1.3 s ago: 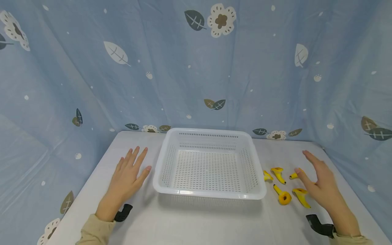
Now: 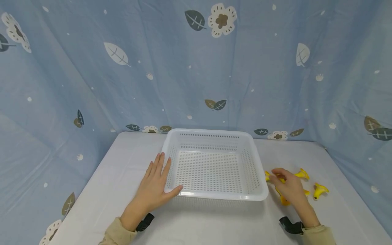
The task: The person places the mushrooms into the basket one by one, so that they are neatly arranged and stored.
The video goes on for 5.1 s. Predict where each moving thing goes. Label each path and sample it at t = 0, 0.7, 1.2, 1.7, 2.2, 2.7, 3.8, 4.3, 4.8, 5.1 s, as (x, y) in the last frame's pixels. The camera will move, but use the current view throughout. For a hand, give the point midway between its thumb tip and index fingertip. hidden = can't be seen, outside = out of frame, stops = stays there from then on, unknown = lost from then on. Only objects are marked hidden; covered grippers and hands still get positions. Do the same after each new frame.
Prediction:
yellow chanterelle mushroom: (268, 176) (268, 177) (269, 178) (271, 177) (271, 170) (275, 157) (258, 139) (240, 134) (221, 134) (213, 137)
right hand: (272, 176) (271, 178) (272, 180) (276, 178) (278, 170) (282, 156) (264, 136) (244, 131) (223, 131) (214, 133)

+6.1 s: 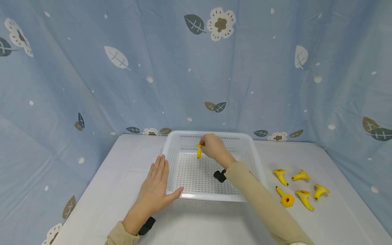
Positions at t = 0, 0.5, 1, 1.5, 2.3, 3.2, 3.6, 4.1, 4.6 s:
yellow chanterelle mushroom: (200, 151) (196, 157) stops
right hand: (199, 148) (196, 154) (194, 157) (193, 156) (191, 156) (192, 157) (191, 156) (193, 149) (204, 140)

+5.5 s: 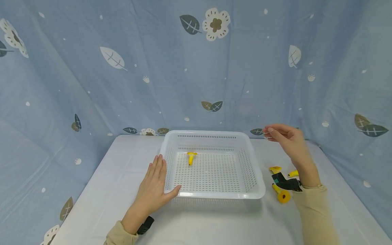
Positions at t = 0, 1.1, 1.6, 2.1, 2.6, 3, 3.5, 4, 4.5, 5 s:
yellow chanterelle mushroom: (276, 171) (276, 171) (276, 171) (276, 174) (276, 173) (277, 172) (276, 167) (275, 158) (270, 153) (257, 143)
right hand: (267, 130) (282, 162) (277, 169) (277, 170) (279, 171) (280, 169) (278, 162) (277, 154) (273, 149) (259, 139)

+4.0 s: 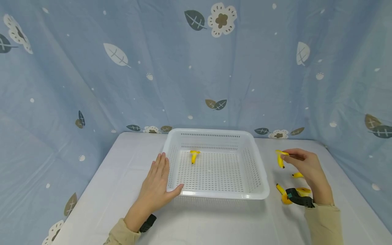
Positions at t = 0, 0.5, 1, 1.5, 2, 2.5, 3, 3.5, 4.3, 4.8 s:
yellow chanterelle mushroom: (281, 159) (276, 153) (262, 143) (250, 137) (235, 133) (223, 139) (217, 144) (214, 150) (213, 157) (213, 158)
right hand: (283, 155) (278, 149) (264, 139) (251, 133) (235, 130) (223, 136) (216, 143) (213, 149) (212, 155) (211, 156)

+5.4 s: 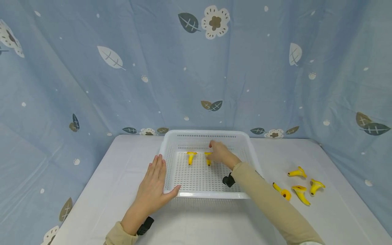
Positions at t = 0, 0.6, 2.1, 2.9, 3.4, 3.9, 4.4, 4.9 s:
right hand: (206, 154) (212, 145) (311, 145) (323, 172) (319, 178) stops

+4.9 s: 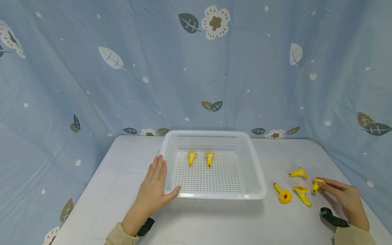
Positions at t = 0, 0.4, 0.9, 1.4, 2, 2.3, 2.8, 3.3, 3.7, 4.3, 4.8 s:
yellow chanterelle mushroom: (317, 184) (318, 182) (314, 176) (305, 168) (296, 163) (291, 162) (281, 150) (263, 138) (253, 132) (236, 137) (231, 145)
right hand: (319, 180) (321, 178) (317, 172) (309, 165) (298, 159) (292, 158) (281, 146) (263, 134) (251, 128) (235, 133) (230, 143)

